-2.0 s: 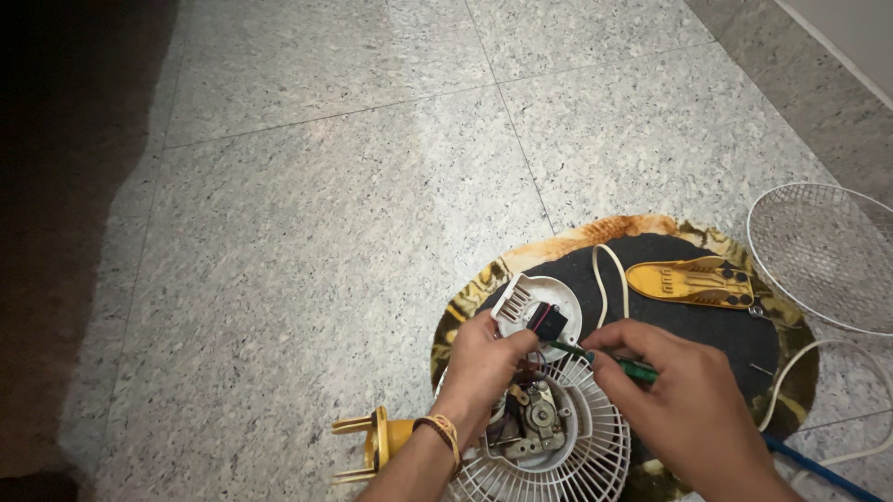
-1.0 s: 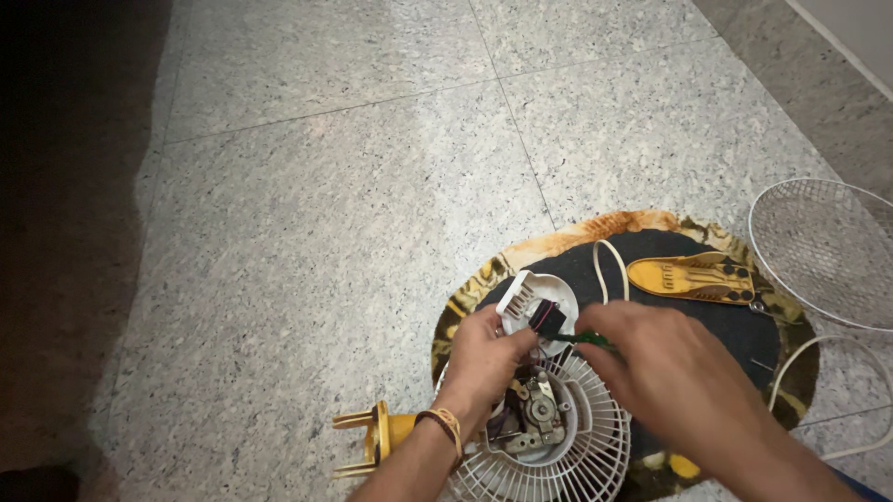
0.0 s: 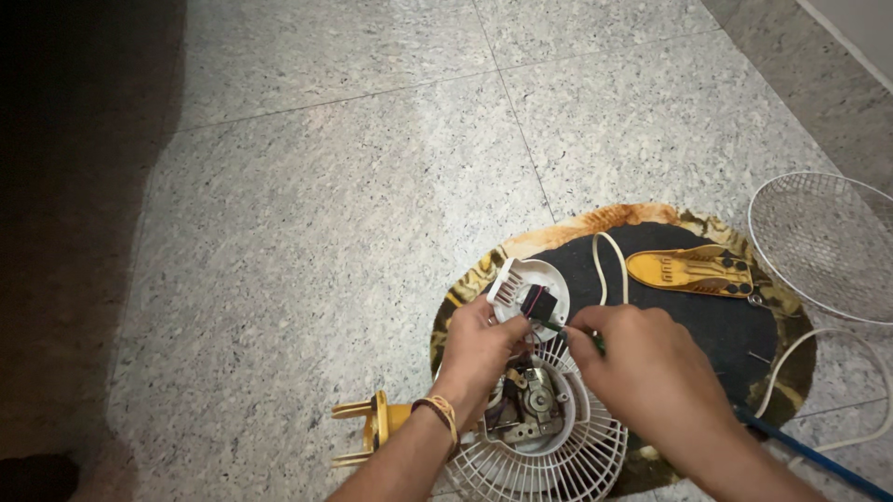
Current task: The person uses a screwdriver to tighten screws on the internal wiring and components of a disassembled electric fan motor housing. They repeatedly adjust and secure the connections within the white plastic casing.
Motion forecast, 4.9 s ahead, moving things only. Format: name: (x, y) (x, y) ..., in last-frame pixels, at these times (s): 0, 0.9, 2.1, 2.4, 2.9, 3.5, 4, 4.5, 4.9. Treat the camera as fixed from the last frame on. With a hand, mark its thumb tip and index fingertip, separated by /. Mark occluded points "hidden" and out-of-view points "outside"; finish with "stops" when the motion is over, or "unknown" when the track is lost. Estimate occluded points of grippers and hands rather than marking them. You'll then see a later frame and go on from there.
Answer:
green screwdriver: (580, 333) (576, 340) (577, 340) (573, 336) (551, 329) hidden hidden (546, 323) (559, 319)
right hand: (566, 337)/(578, 337) (571, 349)/(581, 343) (568, 346)/(581, 340) (567, 348)/(577, 340) (599, 345)/(571, 332) (600, 342)/(563, 323) (580, 336)/(580, 330) (590, 325)/(563, 313) (571, 324)/(580, 316)

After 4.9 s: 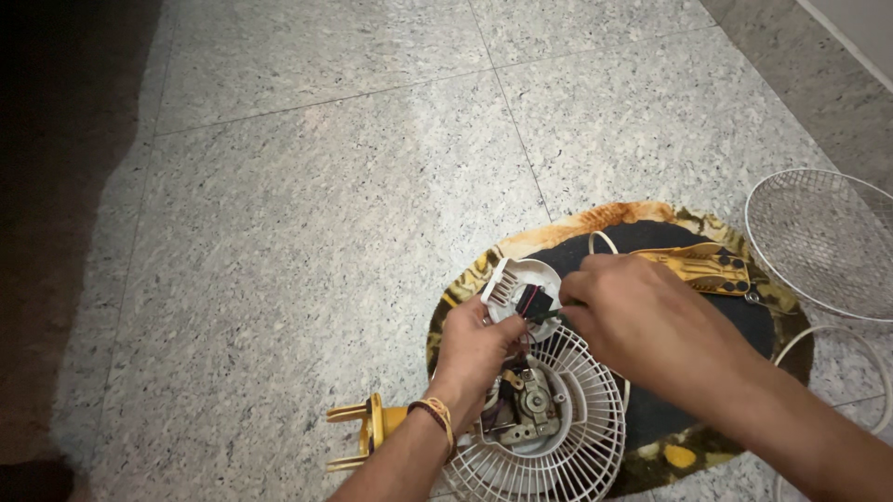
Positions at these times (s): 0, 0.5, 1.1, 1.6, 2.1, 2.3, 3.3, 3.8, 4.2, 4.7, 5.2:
green screwdriver: (555, 312) (563, 307) (573, 301) (579, 305) (584, 309) (584, 315) (556, 313) stops
right hand: (567, 317)/(576, 309) (573, 321)/(553, 299) (574, 316)/(586, 290) (570, 314)/(593, 309) (610, 327)/(602, 308) (595, 322)/(587, 302) (573, 331)/(590, 309) (570, 307)/(581, 300) (576, 303)/(590, 270) (574, 304)/(583, 287) (578, 310)/(583, 291)

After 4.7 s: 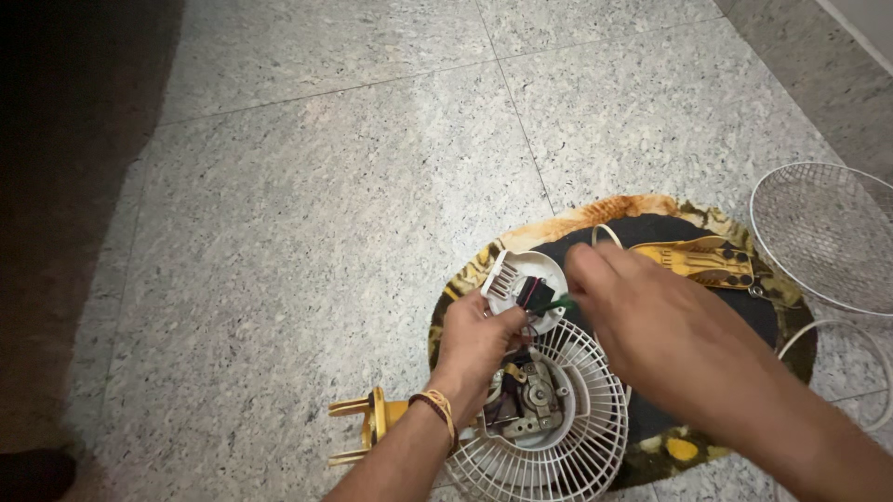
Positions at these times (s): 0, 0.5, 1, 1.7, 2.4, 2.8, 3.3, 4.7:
right hand: (579, 304)/(588, 288) (582, 311)/(587, 292) (598, 316)/(585, 301) (609, 326)/(583, 297) (552, 318)/(583, 300) (587, 306)/(587, 291) (572, 301)/(586, 296) (557, 314)/(584, 282)

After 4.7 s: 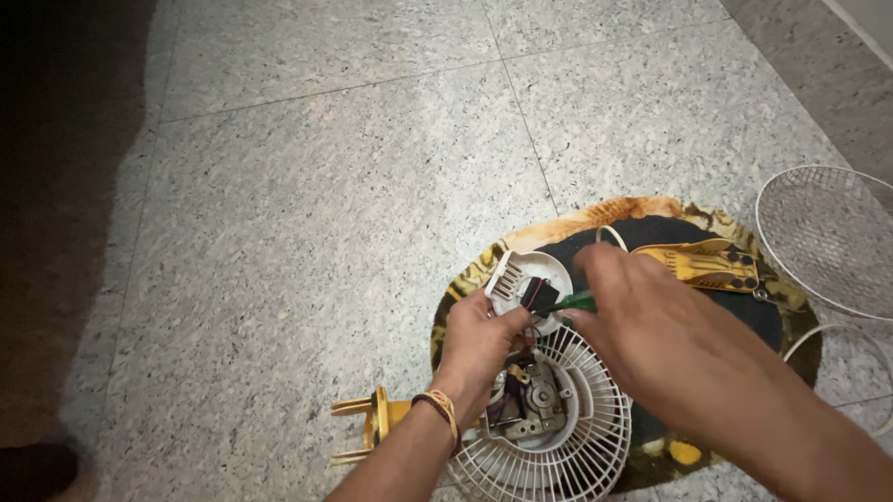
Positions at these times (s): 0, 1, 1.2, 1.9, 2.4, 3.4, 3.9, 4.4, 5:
green screwdriver: (578, 301) (580, 298) (573, 306) (607, 274) (606, 272) (599, 275) (597, 279) (596, 279) (589, 283)
right hand: (563, 314)/(590, 282) (574, 314)/(591, 284) (599, 308)/(614, 304) (630, 280)/(632, 257) (617, 270)/(625, 250) (611, 278)/(617, 255) (606, 276)/(620, 261) (599, 275)/(616, 253) (607, 276)/(630, 270)

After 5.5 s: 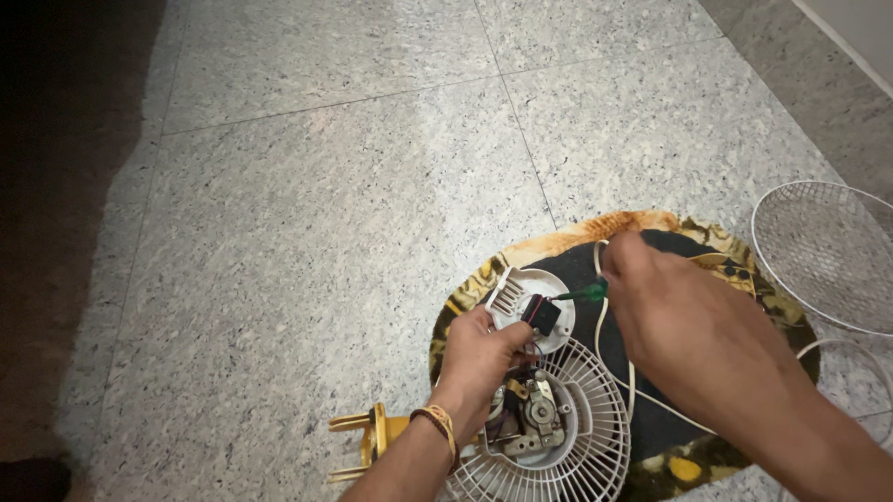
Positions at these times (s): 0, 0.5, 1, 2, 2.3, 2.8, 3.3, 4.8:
green screwdriver: (590, 293) (590, 289) (602, 289) (600, 288) (693, 275) hidden hidden hidden
right hand: (618, 285)/(636, 278) (609, 286)/(607, 264) (600, 292)/(610, 255) (618, 307)/(614, 292) (718, 234)/(685, 216) (568, 313)/(567, 295) (558, 307)/(566, 298) (587, 332)/(589, 322)

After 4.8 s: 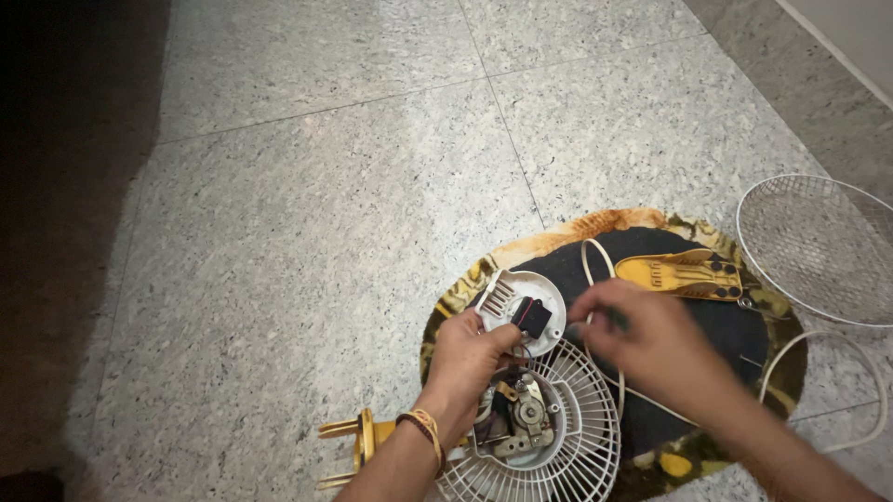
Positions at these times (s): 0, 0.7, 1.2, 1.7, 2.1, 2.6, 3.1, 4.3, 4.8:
green screwdriver: hidden hidden hidden hidden (709, 306) (716, 319) (744, 318) (686, 292) (631, 291)
white plastic motor casing with black switch: (523, 310) (520, 301) (520, 301) (532, 313) (540, 319) stops
small metal screw: (576, 323) (662, 341) (662, 341) (662, 341) (662, 341) (662, 341) (662, 341) hidden hidden
small metal screw: hidden hidden hidden hidden hidden (682, 324) (710, 318) hidden hidden
left hand: (517, 335)/(518, 327) (521, 328)/(518, 331) (520, 328)/(521, 331) (519, 320)/(519, 335) (539, 331)/(540, 315) (539, 327)/(539, 310) (537, 325)/(537, 307) (539, 325)/(538, 307) (547, 336)/(544, 316)
right hand: (576, 332)/(578, 322) (538, 347)/(533, 326) (537, 342)/(536, 321) (669, 320)/(678, 308) (686, 314)/(694, 301) (689, 326)/(693, 320) (718, 327)/(727, 323) (668, 283)/(661, 270) (656, 278)/(647, 260)

